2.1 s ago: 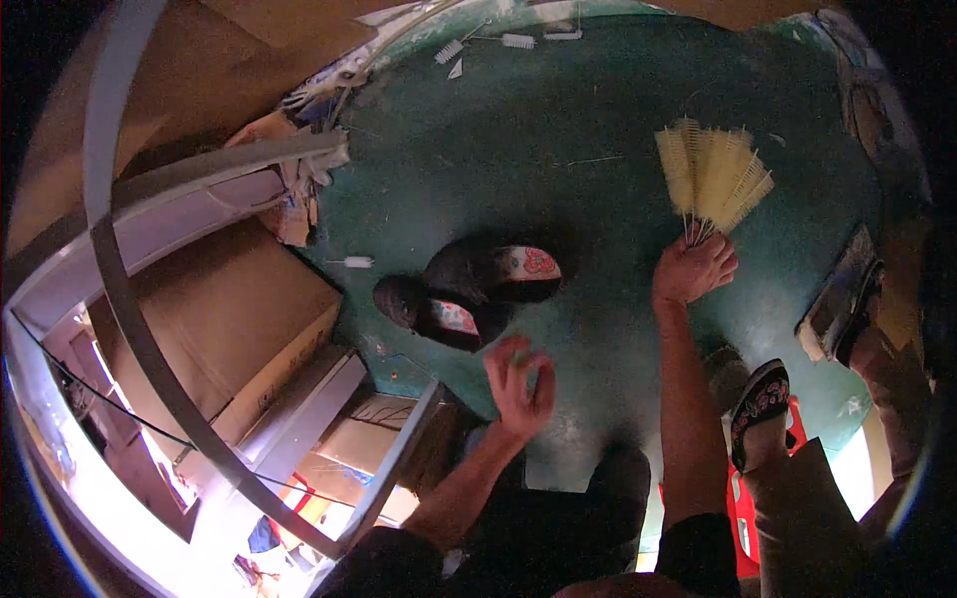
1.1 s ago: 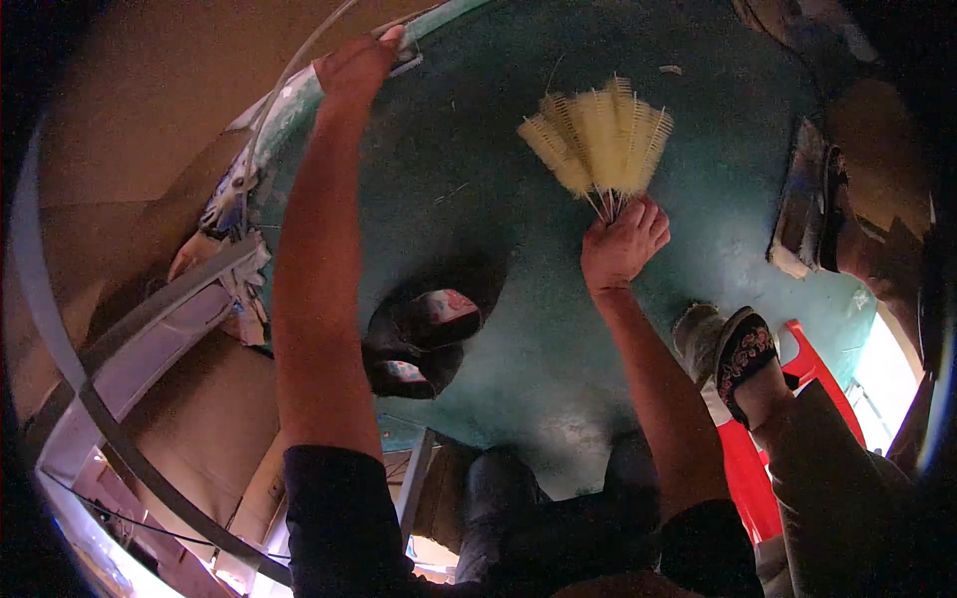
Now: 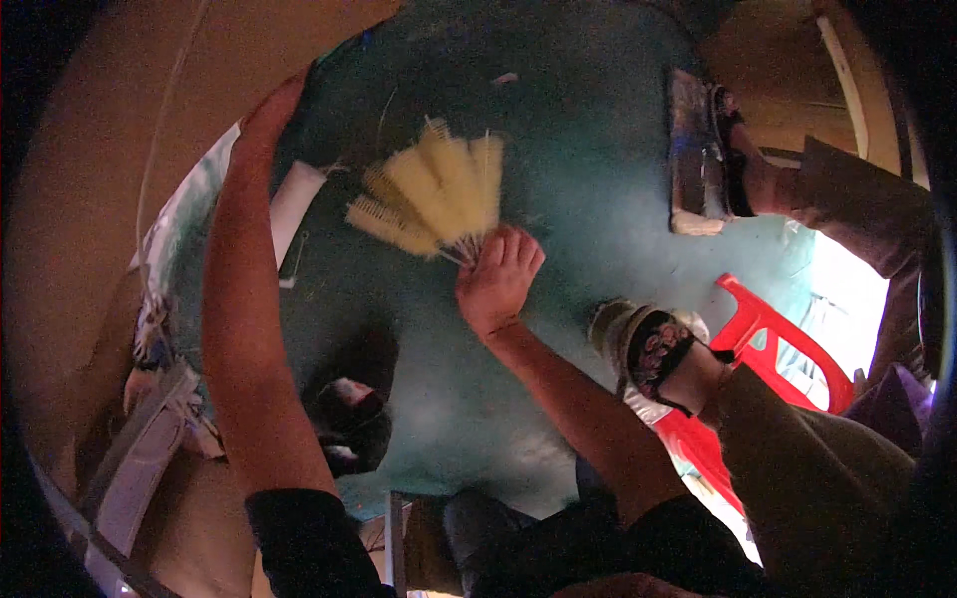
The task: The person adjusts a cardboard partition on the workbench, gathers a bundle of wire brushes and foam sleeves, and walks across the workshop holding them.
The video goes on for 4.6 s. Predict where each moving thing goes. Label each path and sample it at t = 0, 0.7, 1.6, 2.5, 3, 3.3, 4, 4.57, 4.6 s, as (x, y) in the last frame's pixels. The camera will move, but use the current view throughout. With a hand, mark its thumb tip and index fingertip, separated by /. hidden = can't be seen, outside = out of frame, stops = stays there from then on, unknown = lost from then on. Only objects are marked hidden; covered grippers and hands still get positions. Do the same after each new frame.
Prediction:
bundle of yellow wire brushes: (437, 194) (438, 189) (470, 139) (447, 165) (433, 180) (434, 175) (440, 173) (430, 164) (433, 161)
white cylindrical sleeve: (292, 209) (292, 209) (292, 209) (292, 209) (292, 209) (292, 209) (312, 228) (256, 329) (255, 346)
blue cylindrical sleeve: hidden hidden (248, 226) (248, 226) (248, 226) (248, 226) (281, 208) hidden hidden
small white wire brushes: (219, 193) (235, 131) (255, 401) (259, 439) (260, 390) (272, 324) (253, 319) (315, 348) (315, 348)
left hand: (313, 70)/(294, 60) (252, 127)/(224, 120) (251, 402)/(232, 395) (240, 451)/(256, 447) (265, 380)/(252, 377) (285, 308)/(265, 301) (333, 266)/(257, 224) (255, 293)/(234, 300) (243, 304)/(228, 313)
right hand: (478, 257)/(494, 232) (469, 251)/(487, 229) (490, 208)/(515, 191) (472, 224)/(497, 211) (464, 240)/(483, 223) (467, 234)/(486, 214) (471, 235)/(490, 213) (459, 222)/(485, 204) (461, 223)/(486, 205)

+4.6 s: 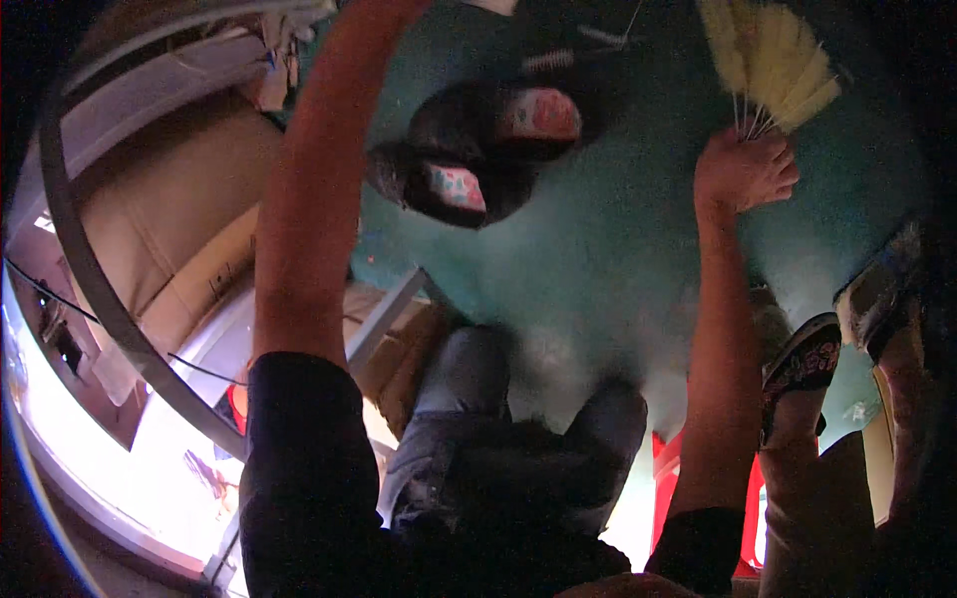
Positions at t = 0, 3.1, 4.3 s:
bundle of yellow wire brushes: (763, 67) hidden (603, 493)
white cylindrical sleeve: (490, 4) hidden (485, 401)
left hand: outside (517, 352)/(488, 298) (498, 428)/(509, 372)
right hand: (738, 124)/(765, 136) (670, 199)/(695, 180) (608, 538)/(618, 537)

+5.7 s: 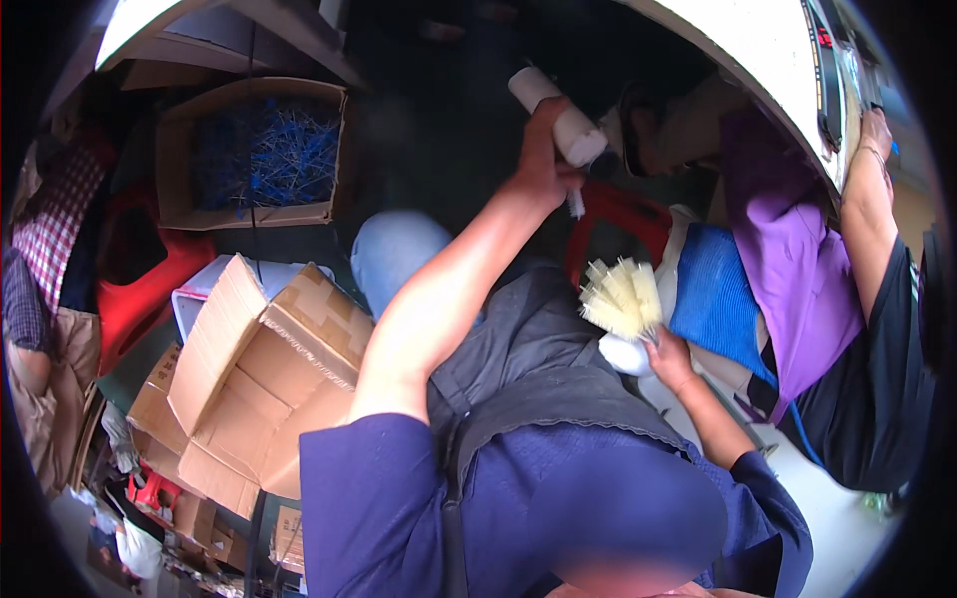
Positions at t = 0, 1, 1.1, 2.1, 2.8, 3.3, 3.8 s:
bundle of yellow wire brushes: (622, 299) (622, 277) (619, 271) (445, 574) (478, 573) outside (445, 536)
white cylindrical sleeve: (556, 114) (537, 240) (526, 253) outside (662, 546) (631, 585) (586, 511)
blue cylindrical sleeve: hidden (571, 239) (562, 246) outside (614, 553) (587, 594) (535, 520)
small white wire brushes: (576, 202) (539, 329) (531, 344) outside outside outside outside
left hand: (565, 100)/(578, 122) (550, 261)/(567, 249) (541, 288)/(553, 261) outside outside outside outside
right hand: (644, 342)/(649, 330) (635, 325)/(639, 322) (630, 319)/(635, 321) (564, 584)/(567, 594) (592, 553)/(570, 562) (591, 577)/(555, 593) (537, 513)/(514, 533)

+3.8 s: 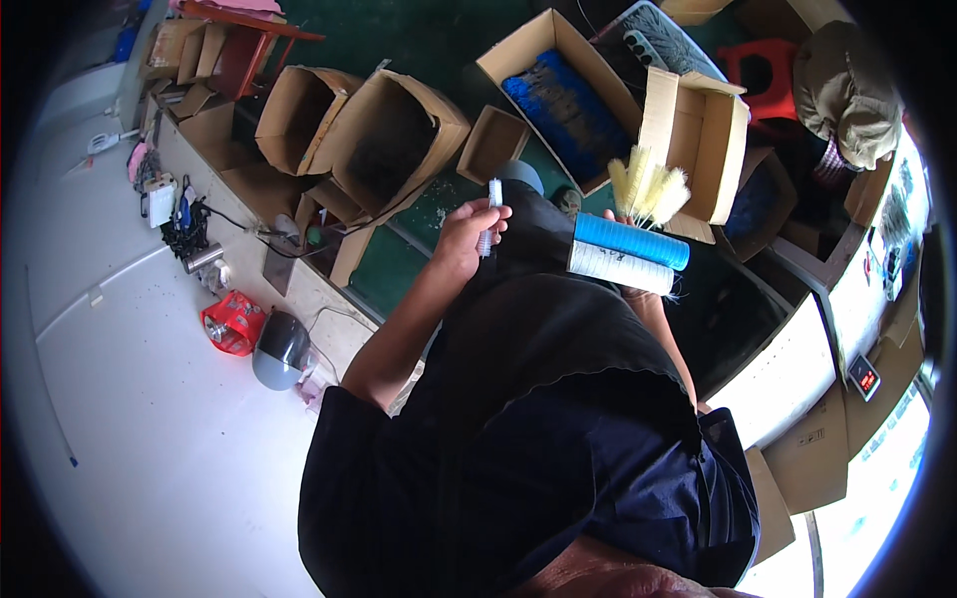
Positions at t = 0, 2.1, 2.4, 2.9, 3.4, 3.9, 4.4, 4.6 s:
bundle of yellow wire brushes: (646, 190) outside outside hidden hidden hidden hidden hidden
white cylindrical sleeve: (621, 268) outside outside outside hidden hidden hidden hidden
blue cylindrical sleeve: (631, 241) outside outside outside hidden hidden hidden hidden
small white wire brushes: (490, 217) outside outside hidden hidden hidden hidden hidden
left hand: (497, 212)/(497, 203) outside outside outside unknown
right hand: (619, 237)/(611, 216) outside outside outside unknown

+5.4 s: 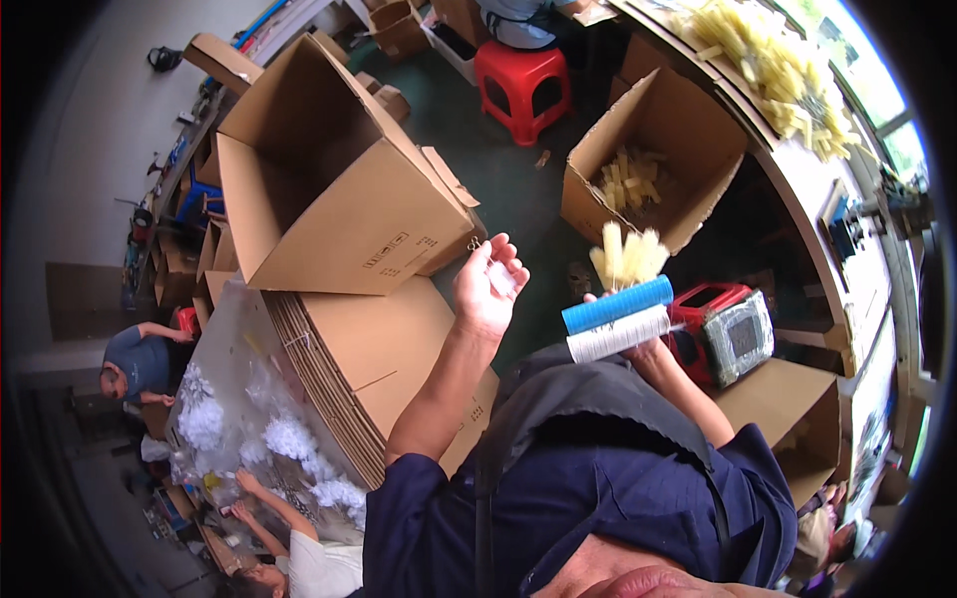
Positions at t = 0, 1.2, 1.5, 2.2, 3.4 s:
bundle of yellow wire brushes: (628, 259) (457, 34) (429, 25) (338, 42) (240, 120)
white cylindrical sleeve: (618, 333) (490, 54) (459, 38) (367, 39) (259, 107)
blue cylindrical sleeve: (616, 303) (474, 49) (445, 35) (355, 43) (252, 115)
small white wire brushes: (498, 277) (432, 100) (427, 88) (356, 79) (260, 145)
left hand: (482, 241)/(500, 236) (412, 96)/(420, 91) (418, 83)/(431, 80) (351, 77)/(356, 76) (251, 152)/(255, 151)
right hand: (629, 288)/(613, 287) (476, 42)/(464, 45) (445, 28)/(432, 34) (353, 39)/(344, 43) (251, 113)/(249, 116)

